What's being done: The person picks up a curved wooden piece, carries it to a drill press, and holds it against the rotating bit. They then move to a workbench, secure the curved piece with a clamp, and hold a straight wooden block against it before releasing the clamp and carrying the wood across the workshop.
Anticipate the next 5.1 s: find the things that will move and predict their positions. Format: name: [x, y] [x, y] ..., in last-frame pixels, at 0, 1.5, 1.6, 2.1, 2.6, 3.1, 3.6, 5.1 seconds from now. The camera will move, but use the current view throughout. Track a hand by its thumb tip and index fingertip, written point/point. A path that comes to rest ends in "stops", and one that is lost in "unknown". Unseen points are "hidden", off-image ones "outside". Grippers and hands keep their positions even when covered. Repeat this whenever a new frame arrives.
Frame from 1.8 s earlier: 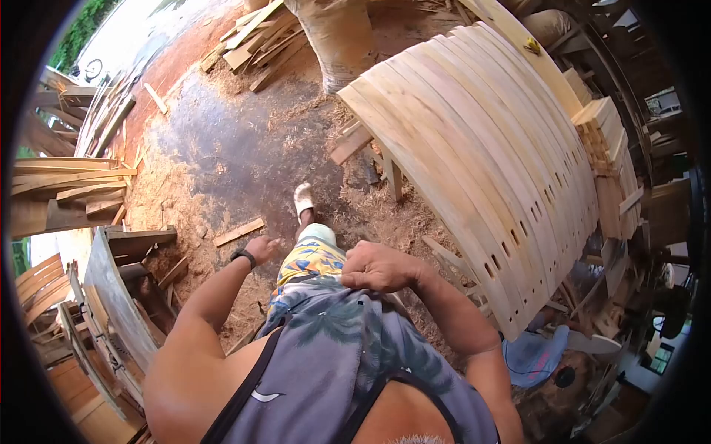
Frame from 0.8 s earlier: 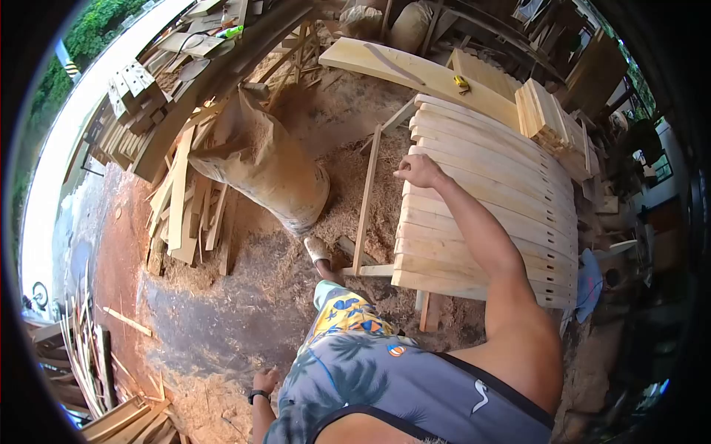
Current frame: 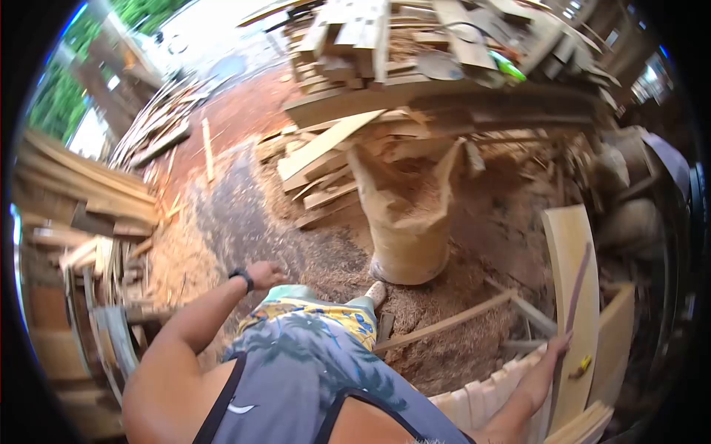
curved reddish-brown wooden piece: [573, 302] [207, 196] [209, 195] [146, 207] [91, 263] [85, 289] [79, 331] [101, 361]
left hand: [286, 276]/[280, 273] [206, 323]/[212, 331] [211, 324]/[216, 330] [141, 278]/[146, 282] [106, 302]/[108, 306] [88, 318]/[88, 321] [95, 330]/[96, 332] [97, 332]/[97, 335]
right hand: [561, 335]/[574, 325] [218, 212]/[220, 210] [217, 206]/[219, 204] [152, 195]/[154, 197] [96, 252]/[97, 252] [85, 272]/[87, 273] [82, 319]/[84, 320] [99, 348]/[99, 349]

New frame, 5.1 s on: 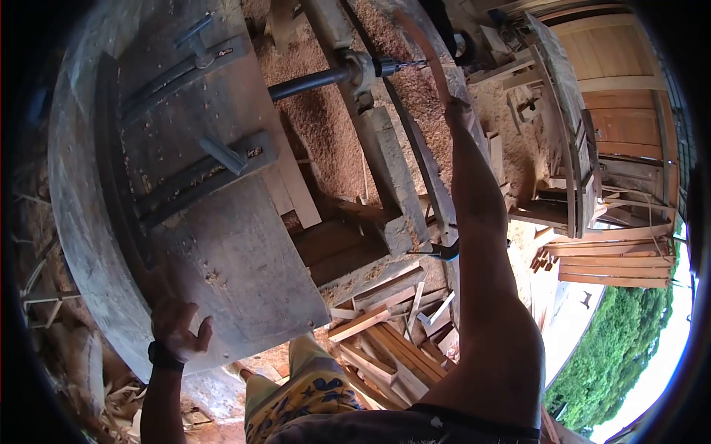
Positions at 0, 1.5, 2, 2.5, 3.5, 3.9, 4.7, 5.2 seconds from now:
curved reddish-brown wooden piece: [431, 58] [474, 76] [393, 293] [453, 432] [480, 343] [503, 357] [559, 256] [581, 200]
left hand: [204, 316]/[194, 309] [208, 318]/[194, 308] [212, 317]/[199, 308] [211, 303]/[200, 294] [491, 300]/[485, 274] [490, 305]/[500, 271] [491, 269]/[483, 252] [538, 270]/[528, 267]
right hand: [448, 99]/[448, 94] [446, 141]/[442, 132] [373, 363]/[368, 353] outside [474, 350]/[469, 350] [494, 367]/[492, 367] [563, 272]/[560, 273] [576, 225]/[576, 224]

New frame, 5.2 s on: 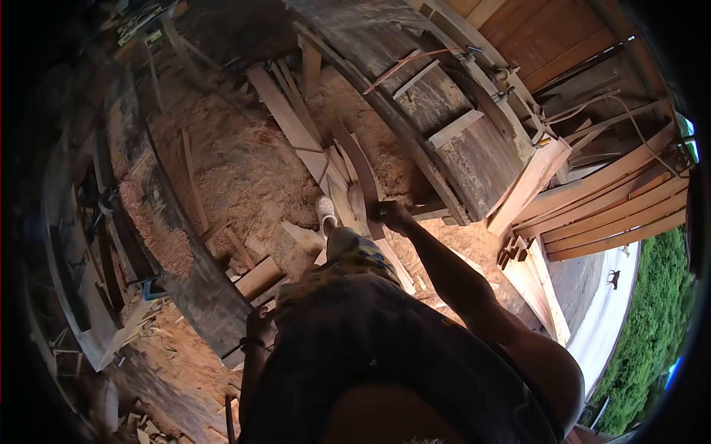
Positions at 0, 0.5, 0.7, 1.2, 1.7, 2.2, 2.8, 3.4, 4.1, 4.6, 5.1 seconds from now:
curved reddish-brown wooden piece: [363, 172] [257, 153] [239, 140] [228, 136] [214, 166] [204, 151] [194, 196] [177, 208] stops
left hand: [277, 308]/[268, 305] [272, 166]/[270, 165] [292, 120]/[291, 119] [255, 103]/[256, 108] [224, 133]/[226, 135] [205, 133]/[213, 140] [140, 254]/[137, 267] [119, 267]/[126, 273] [135, 319]/[138, 309] [125, 275]/[123, 284] [132, 288]/[133, 286]
right hand: [372, 218]/[373, 215] [313, 145]/[310, 145] [313, 135]/[306, 136] [409, 90]/[414, 86] [402, 88]/[398, 87] [239, 116]/[234, 121] [194, 158]/[193, 163] [147, 168]/[143, 172] [176, 111]/[178, 111] [181, 113]/[183, 114] [186, 127]/[190, 127]

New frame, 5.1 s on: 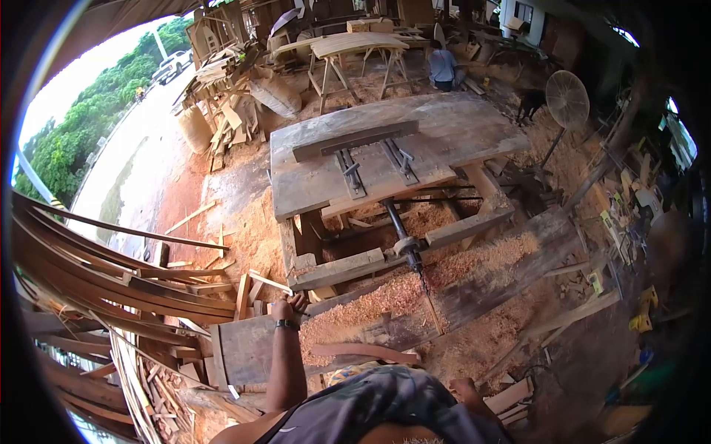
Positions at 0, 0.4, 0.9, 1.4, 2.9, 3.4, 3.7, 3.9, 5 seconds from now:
curved reddish-brown wooden piece: [367, 350] [367, 350] [367, 350] [366, 335] [347, 327] [356, 328] stops
blue C-clamp: [295, 300] [292, 309] [282, 310] [274, 306] [284, 306] [283, 314] [289, 306] [288, 304] [295, 305]
left hand: [285, 291]/[291, 288] [292, 313]/[285, 303] [259, 314]/[264, 307] [253, 308]/[258, 303] [289, 309]/[289, 299] [286, 316]/[289, 303] [275, 299]/[271, 288] [282, 302]/[283, 298] [278, 298]/[279, 298]
right hand: [450, 378]/[449, 381] [443, 357]/[445, 356] [398, 357]/[404, 353] [400, 357]/[402, 346] [331, 334]/[335, 324] [262, 301]/[265, 303] [270, 308]/[269, 304] [272, 296]/[273, 298] [303, 303]/[308, 296]

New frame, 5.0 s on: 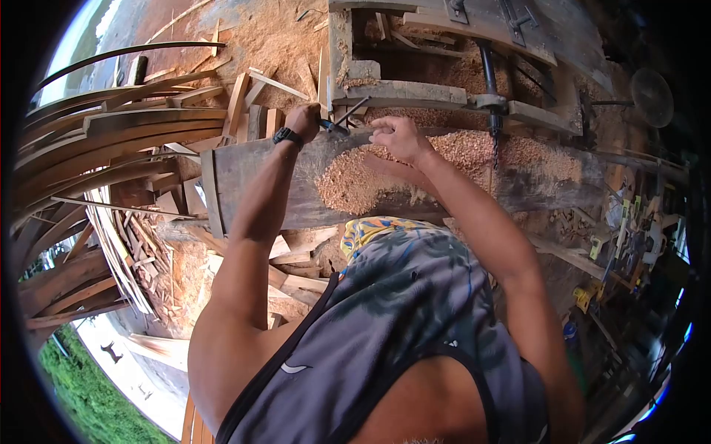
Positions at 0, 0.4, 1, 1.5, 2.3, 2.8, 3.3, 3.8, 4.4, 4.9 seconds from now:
blue C-clamp: [333, 125] [314, 105] [313, 103] [214, 103] [275, 189] stops
straight wooden stick: hidden hidden hidden hidden [343, 215] [343, 215] [349, 225] [352, 221] [360, 240] [362, 303]
left hand: [317, 115]/[318, 115] [322, 118]/[321, 112] [307, 105]/[307, 106] [202, 108]/[200, 104] [241, 212]/[243, 213] [216, 240]/[215, 237] [200, 204]/[209, 214] [209, 186]/[218, 190] [208, 184]/[221, 189] [216, 181]/[221, 182]
right hand: [375, 138]/[378, 126] [315, 113]/[329, 104] [389, 99]/[381, 93] [463, 187]/[464, 181] [424, 241]/[427, 234] [375, 277]/[380, 267] [342, 258]/[361, 245] [342, 253]/[351, 248] [355, 287]/[362, 284] [356, 358]/[365, 357]

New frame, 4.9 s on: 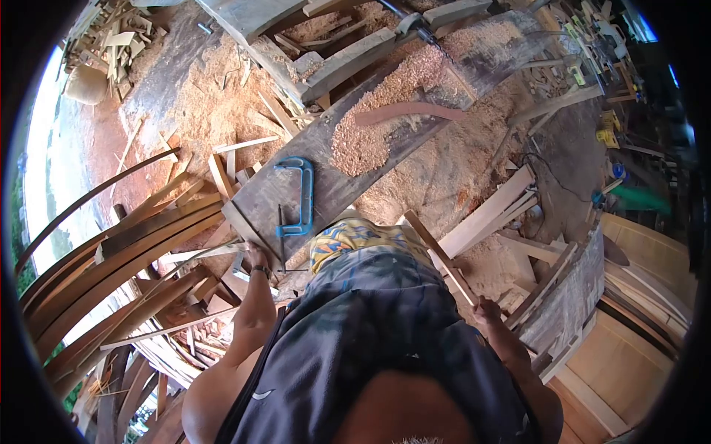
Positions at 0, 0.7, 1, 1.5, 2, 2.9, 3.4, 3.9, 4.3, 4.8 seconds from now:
straight wooden stick: [443, 260] [496, 209] [491, 160] [452, 147] hidden hidden hidden hidden hidden hidden
left hand: [247, 238]/[252, 240] [273, 197]/[256, 193] [325, 209]/[318, 208] [384, 235]/[377, 235] [423, 181]/[416, 185] [657, 139]/[664, 145] unknown
right hand: [474, 304]/[481, 298] [503, 240]/[494, 242] [516, 204]/[509, 203] [470, 184]/[464, 190] [501, 229]/[498, 235] [538, 222]/[532, 226] [559, 205]/[555, 207] [564, 209]/[559, 208] [592, 199]/[590, 197] [621, 212]/[619, 215]

